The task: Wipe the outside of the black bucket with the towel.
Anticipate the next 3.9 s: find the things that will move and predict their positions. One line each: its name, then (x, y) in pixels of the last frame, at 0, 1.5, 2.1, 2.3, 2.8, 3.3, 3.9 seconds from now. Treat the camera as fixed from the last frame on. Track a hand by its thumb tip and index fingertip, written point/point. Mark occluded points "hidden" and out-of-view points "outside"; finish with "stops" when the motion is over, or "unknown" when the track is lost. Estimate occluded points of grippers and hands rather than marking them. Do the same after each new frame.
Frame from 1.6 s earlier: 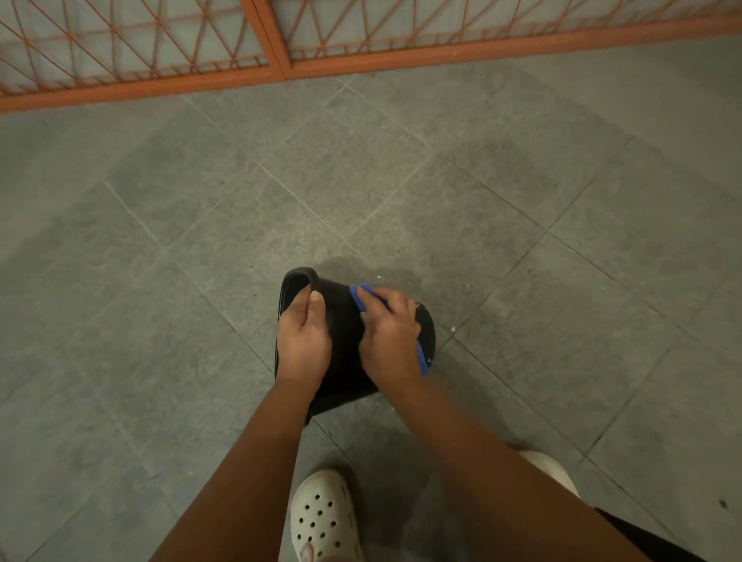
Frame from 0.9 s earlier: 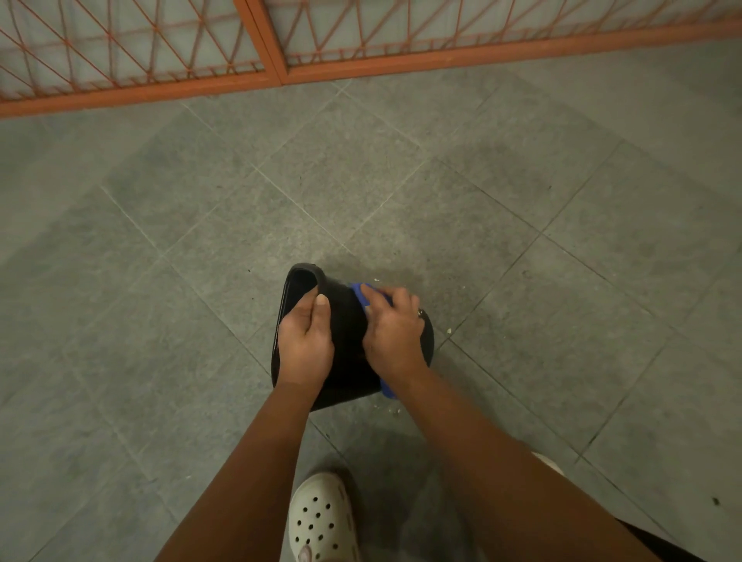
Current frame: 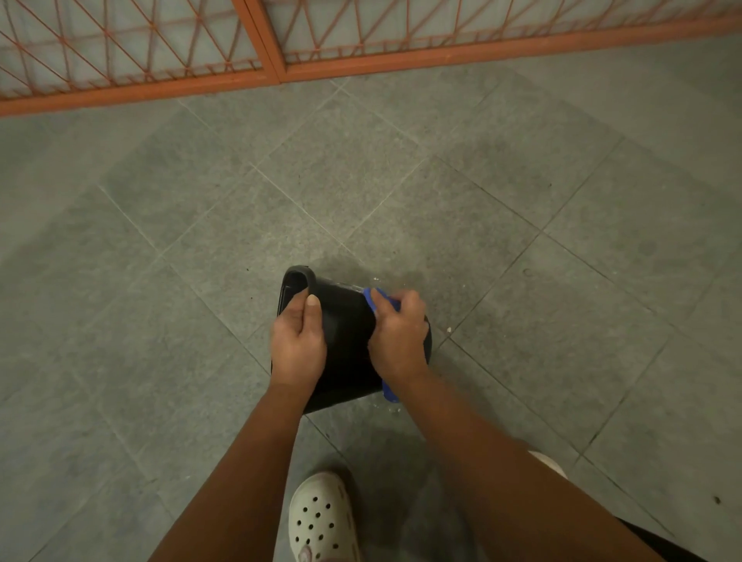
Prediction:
blue towel: (380, 305) (378, 304) (392, 301) (400, 308) (423, 352) (433, 347) (401, 340)
left hand: (311, 295)/(330, 296) (296, 296)/(314, 303) (298, 293)/(316, 296) (297, 291)/(318, 298) (293, 295)/(308, 293) (297, 282)/(316, 295) (291, 285)/(310, 300)
right hand: (378, 316)/(380, 287) (371, 326)/(365, 297) (397, 318)/(389, 292) (395, 333)/(394, 300) (431, 321)/(424, 298) (439, 308)/(440, 284) (399, 354)/(406, 326)

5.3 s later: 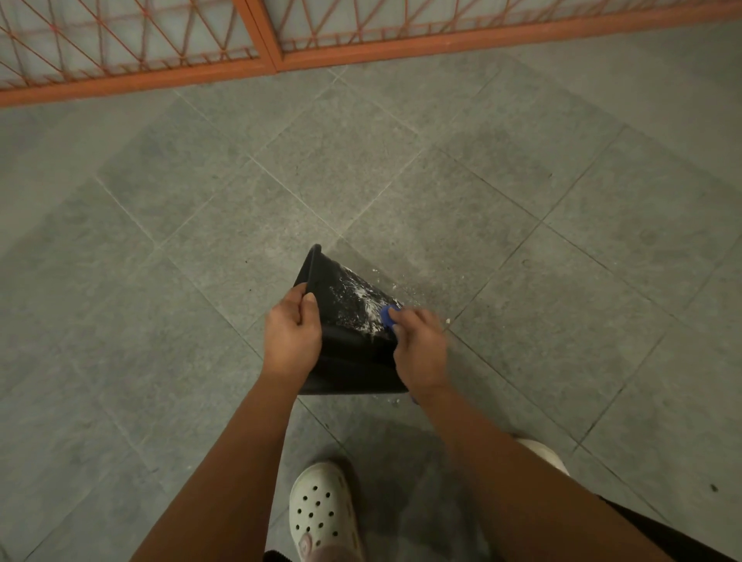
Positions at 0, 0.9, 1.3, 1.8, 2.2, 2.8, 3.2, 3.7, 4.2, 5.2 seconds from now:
blue towel: (390, 317) (409, 347) (410, 354) (400, 349) (404, 352) (382, 339) (399, 342) (399, 344) (399, 342) (393, 343)
left hand: (306, 290)/(313, 282) (292, 310)/(297, 300) (296, 302)/(300, 292) (302, 295)/(308, 283) (300, 294)/(305, 281) (295, 293)/(300, 281) (300, 291)/(303, 279) (306, 297)/(311, 287) (318, 292)/(326, 282) (317, 289)/(321, 276)
right hand: (396, 327)/(390, 322) (402, 353)/(409, 331) (409, 348)/(411, 340) (398, 341)/(401, 324) (404, 346)/(408, 333) (382, 337)/(377, 325) (398, 337)/(405, 310) (402, 325)/(403, 314) (402, 324)/(405, 313) (396, 324)/(402, 307)

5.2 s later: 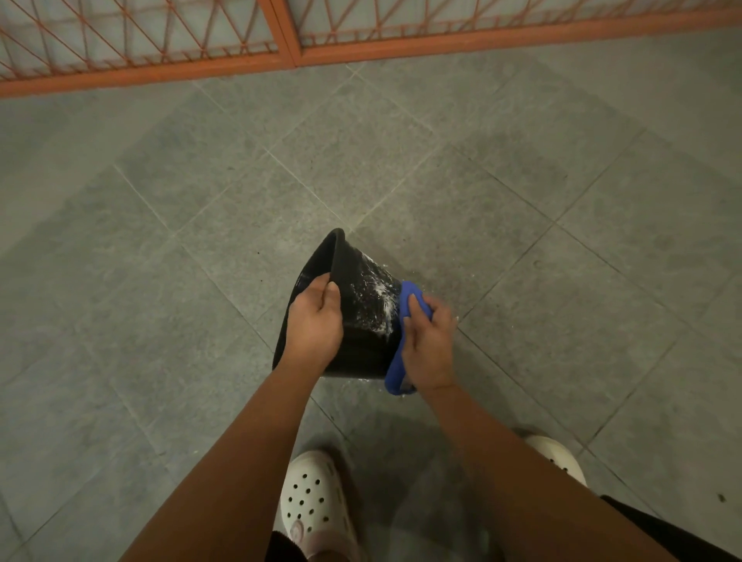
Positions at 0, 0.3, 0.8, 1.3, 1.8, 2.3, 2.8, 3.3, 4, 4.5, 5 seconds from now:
blue towel: (402, 336) (393, 335) (388, 330) (402, 332) (392, 329) (392, 330) (381, 325) (385, 326) (378, 325) (373, 322) (373, 319)
right hand: (406, 317)/(413, 301) (397, 329)/(402, 307) (390, 319)/(394, 301) (405, 328)/(411, 295) (394, 314)/(397, 295) (398, 313)/(399, 294) (385, 313)/(385, 294) (389, 313)/(385, 297) (383, 325)/(381, 308) (373, 315)/(373, 300) (376, 314)/(375, 296)

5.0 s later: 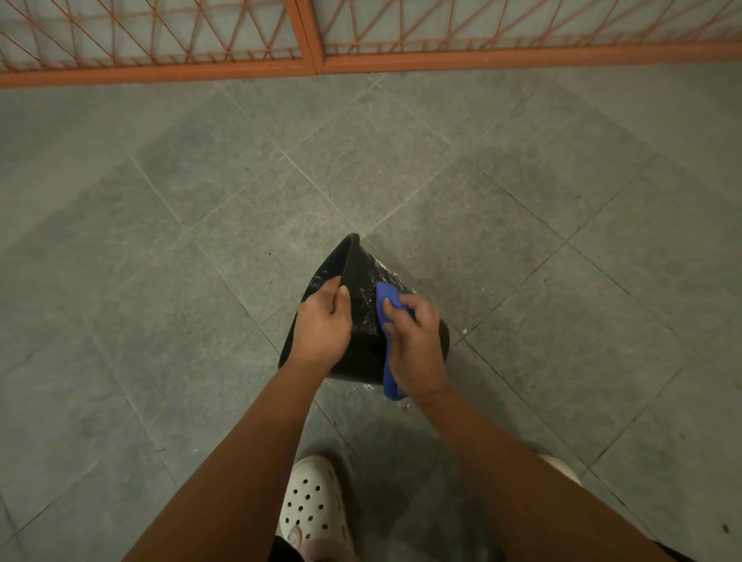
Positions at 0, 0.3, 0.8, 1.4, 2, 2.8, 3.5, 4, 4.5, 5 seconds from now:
black bucket: (363, 323) (363, 322) (365, 320) (370, 318) (375, 331) (378, 325) (379, 316) (378, 324) stops
blue towel: (386, 327) (396, 341) (389, 335) (386, 328) (385, 332) (387, 311) (387, 311) (387, 319) (421, 325) (430, 333)
left hand: (343, 284)/(348, 275) (338, 279)/(342, 273) (347, 282)/(363, 277) (345, 285)/(365, 281) (346, 289)/(366, 288) (355, 287)/(378, 286) (360, 283)/(383, 274) (359, 277)/(382, 290) (346, 278)/(365, 284) (341, 276)/(359, 284)
right hand: (390, 322)/(388, 304) (398, 339)/(401, 320) (394, 320)/(394, 302) (388, 326)/(387, 296) (387, 342)/(379, 306) (389, 312)/(381, 278) (387, 313)/(378, 290) (392, 313)/(393, 289) (422, 323)/(429, 302) (431, 328)/(437, 304)

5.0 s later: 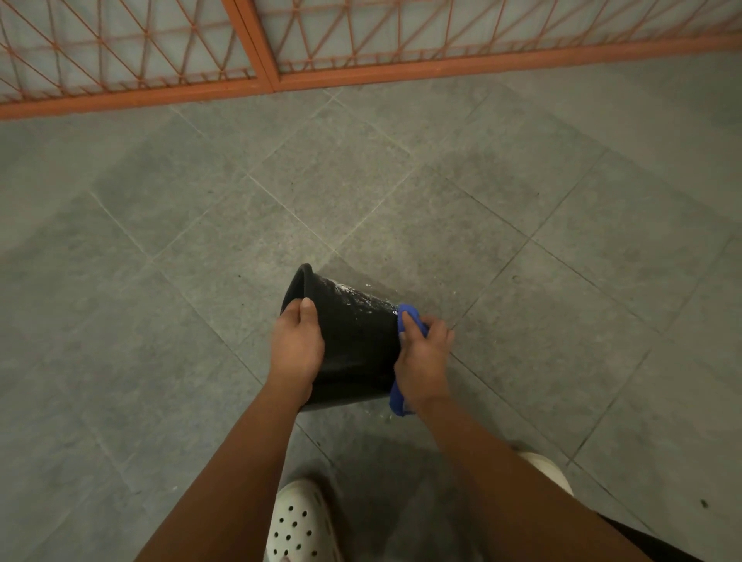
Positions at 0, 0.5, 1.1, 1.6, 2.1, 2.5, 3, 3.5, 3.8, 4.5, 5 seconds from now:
blue towel: (402, 343) (434, 380) (435, 359) (445, 356) (426, 321) (415, 337) (399, 330) (378, 310) (351, 313) (356, 322) (341, 319)
left hand: (304, 297)/(324, 302) (303, 297)/(320, 305) (305, 296)/(321, 305) (307, 296)/(323, 308) (306, 293)/(325, 304) (305, 295)/(321, 308) (308, 295)/(326, 303) (319, 299)/(334, 286) (323, 305)/(344, 294) (320, 306)/(339, 291) (304, 287)/(337, 300)
right hand: (403, 338)/(407, 313) (434, 338)/(445, 331) (436, 313)/(442, 305) (461, 343)/(464, 308) (422, 336)/(464, 284) (397, 373)/(418, 329) (390, 346)/(399, 317) (378, 322)/(380, 304) (352, 329)/(350, 301) (353, 343)/(354, 310) (344, 340)/(335, 311)

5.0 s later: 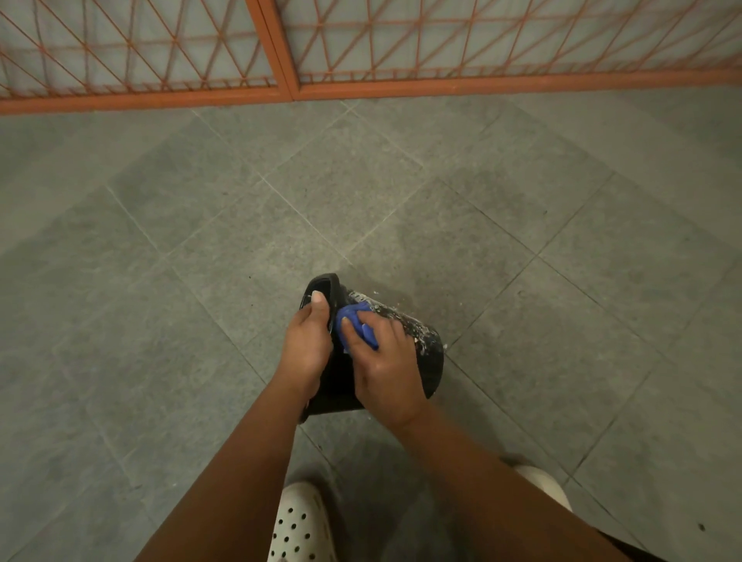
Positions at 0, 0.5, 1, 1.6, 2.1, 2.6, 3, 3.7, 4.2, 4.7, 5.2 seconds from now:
black bucket: (355, 351) (351, 341) (354, 338) (356, 345) (362, 344) (359, 348) (364, 348) (371, 349) stops
blue towel: (354, 323) (356, 310) (364, 298) (381, 315) (378, 314) (375, 309) (387, 315) (410, 329) (417, 324) (411, 324) (420, 321)
left hand: (320, 291)/(351, 305) (330, 296)/(356, 306) (334, 297)/(360, 313) (323, 298)/(345, 312) (335, 300)/(349, 319) (327, 300)/(342, 312) (331, 298)/(342, 317) stops
right hand: (356, 344)/(349, 316) (347, 328)/(348, 300) (361, 316)/(358, 288) (372, 333)/(377, 309) (374, 328)/(377, 306) (375, 325)/(374, 303) (387, 333)/(388, 308) (404, 348)/(408, 322) (406, 340)/(415, 315) (408, 343)/(406, 319) (417, 339)/(418, 314)

